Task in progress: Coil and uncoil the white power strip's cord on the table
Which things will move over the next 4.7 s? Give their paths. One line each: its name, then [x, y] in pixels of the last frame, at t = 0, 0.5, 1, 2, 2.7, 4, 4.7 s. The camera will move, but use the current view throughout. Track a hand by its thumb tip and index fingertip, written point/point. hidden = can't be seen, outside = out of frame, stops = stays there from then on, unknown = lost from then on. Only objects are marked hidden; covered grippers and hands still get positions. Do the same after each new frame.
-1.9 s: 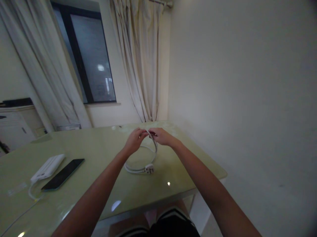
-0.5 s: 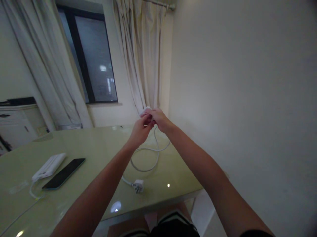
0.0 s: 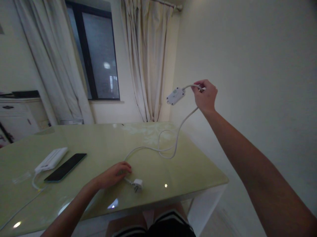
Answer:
white power strip with cord: [175, 96] [233, 96] [209, 100] [132, 132] [146, 138] [137, 149] [133, 174]
left hand: [123, 177]/[131, 175] [121, 148]/[121, 150] [96, 106]/[93, 104] [130, 149]/[132, 148] [133, 149]/[135, 152] [122, 146]/[123, 148] [139, 150]/[137, 151]
right hand: [193, 85]/[194, 85] [204, 92]/[201, 99] [189, 76]/[186, 73] [144, 148]/[147, 155] [146, 150]/[143, 151] [151, 147]/[151, 146] [147, 152]/[146, 151]

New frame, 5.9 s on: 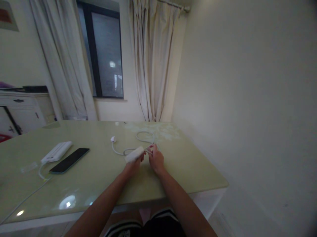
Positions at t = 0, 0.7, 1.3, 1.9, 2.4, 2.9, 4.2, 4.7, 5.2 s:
white power strip with cord: [134, 155] [121, 140] [125, 142] [131, 147] [135, 146] [138, 150] [129, 150] [138, 145] [112, 156]
left hand: [144, 152]/[145, 156] [138, 146]/[139, 149] [130, 142]/[130, 146] [131, 143]/[136, 152] [137, 152]/[140, 148] [118, 143]/[122, 145] [108, 116]/[114, 122] [110, 128]/[114, 131] [113, 127]/[112, 131]
right hand: [149, 149]/[150, 147] [138, 159]/[137, 155] [135, 163]/[140, 160] [136, 160]/[140, 161] [137, 160]/[140, 160] [146, 150]/[144, 149] [161, 138]/[160, 139] [138, 152]/[136, 155] [148, 145]/[145, 149]

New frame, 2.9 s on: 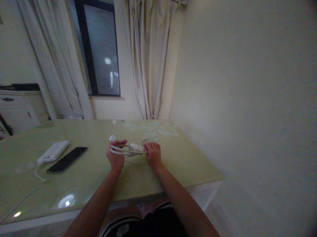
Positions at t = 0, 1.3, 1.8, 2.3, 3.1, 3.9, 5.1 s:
white power strip with cord: [136, 148] [128, 148] [136, 143] [110, 154] [122, 151] [109, 157] [142, 159]
left hand: [116, 142]/[120, 143] [106, 113]/[112, 120] [108, 127]/[112, 129] [111, 125]/[110, 129] [108, 136]/[106, 137] [118, 132]/[118, 128] [126, 140]/[125, 140]
right hand: [144, 148]/[143, 147] [159, 136]/[158, 136] [136, 150]/[135, 153] [146, 142]/[144, 147] [157, 139]/[154, 144] [159, 139]/[156, 137] [143, 145]/[146, 152]

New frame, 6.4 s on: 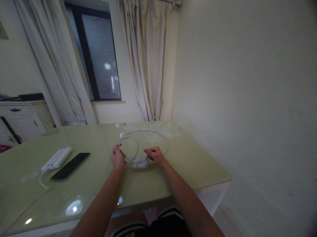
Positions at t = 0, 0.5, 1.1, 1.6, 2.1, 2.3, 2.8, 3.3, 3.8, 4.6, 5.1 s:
white power strip with cord: [140, 163] [141, 164] [139, 169] [136, 172] [137, 174] [136, 172] [131, 183] [129, 185] [131, 184] [135, 184] [142, 170]
left hand: [118, 144]/[121, 145] [121, 144]/[123, 145] [120, 147]/[122, 144] [114, 144]/[119, 142] [119, 146]/[120, 147] [122, 144]/[124, 143] [133, 144]/[133, 149] [139, 146]/[138, 150] [138, 146]/[141, 145] [137, 146]/[137, 146] [128, 147]/[128, 146]
right hand: [144, 149]/[147, 158] [144, 149]/[147, 157] [144, 149]/[143, 158] [137, 160]/[137, 164] [137, 162]/[140, 167] [137, 163]/[140, 167] [134, 168]/[137, 170] [135, 165]/[144, 166] [135, 168]/[141, 168] [133, 173]/[142, 171] [142, 155]/[149, 163]

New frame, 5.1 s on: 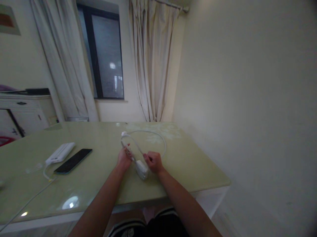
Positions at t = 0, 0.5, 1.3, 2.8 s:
white power strip with cord: [142, 169] [145, 162] [142, 163] [129, 184]
left hand: [129, 146]/[129, 145] [127, 142]/[129, 140] [121, 142]/[124, 142] [143, 145]/[141, 153]
right hand: [143, 155]/[149, 163] [156, 144]/[157, 155] [146, 149]/[149, 159] [132, 169]/[139, 174]

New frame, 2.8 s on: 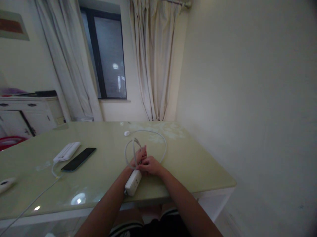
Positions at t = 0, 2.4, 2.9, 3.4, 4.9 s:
white power strip with cord: [133, 182] [140, 193] [141, 189] [137, 178] [132, 144]
right hand: [135, 168]/[142, 173] [144, 156]/[143, 155] [145, 153]/[144, 154] [151, 147]/[152, 154] [150, 148]/[153, 155]

